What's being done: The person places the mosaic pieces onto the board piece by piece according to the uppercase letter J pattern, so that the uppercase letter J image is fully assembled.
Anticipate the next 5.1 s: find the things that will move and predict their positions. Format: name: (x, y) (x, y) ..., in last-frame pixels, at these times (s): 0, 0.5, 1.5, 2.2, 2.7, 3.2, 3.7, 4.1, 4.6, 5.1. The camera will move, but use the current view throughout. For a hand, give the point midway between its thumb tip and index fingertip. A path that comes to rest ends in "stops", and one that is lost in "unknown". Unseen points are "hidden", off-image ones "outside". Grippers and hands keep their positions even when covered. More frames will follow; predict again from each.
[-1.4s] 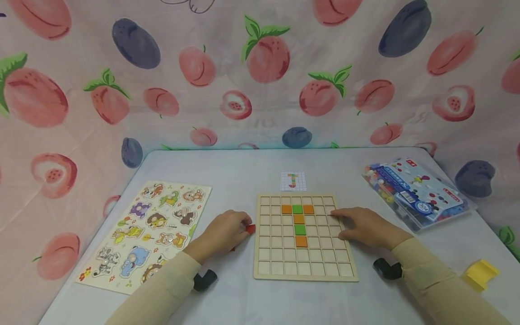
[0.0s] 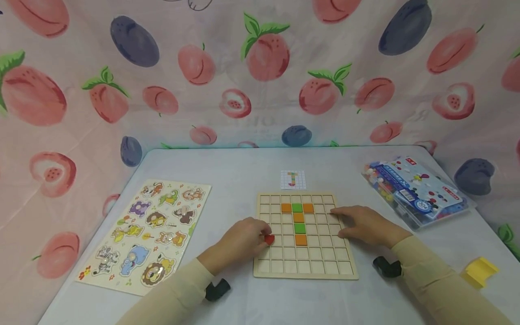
red quarter-circle mosaic piece: (269, 239) (277, 245) (292, 251) (298, 252) stops
left hand: (270, 240) (278, 245) (294, 250) (299, 253) (301, 253) (302, 251) (302, 252) (302, 251) (300, 248) (285, 238)

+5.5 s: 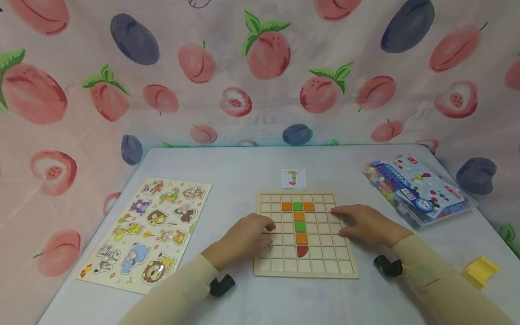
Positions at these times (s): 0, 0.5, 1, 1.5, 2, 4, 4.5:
left hand: (273, 235) (260, 233) (244, 235) (234, 240) (232, 242) (240, 245) (244, 244)

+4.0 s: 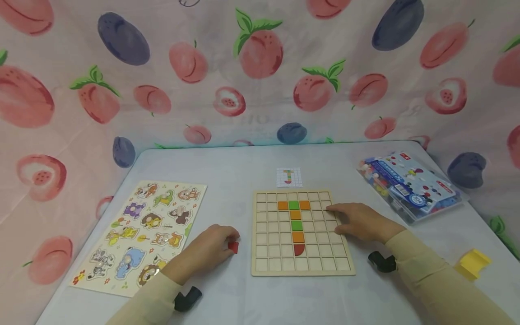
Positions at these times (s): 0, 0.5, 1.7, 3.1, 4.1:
red quarter-circle mosaic piece: (233, 246) (237, 244) (265, 237) (285, 248) (289, 249)
left hand: (237, 246) (241, 245) (273, 237) (290, 247) (291, 247)

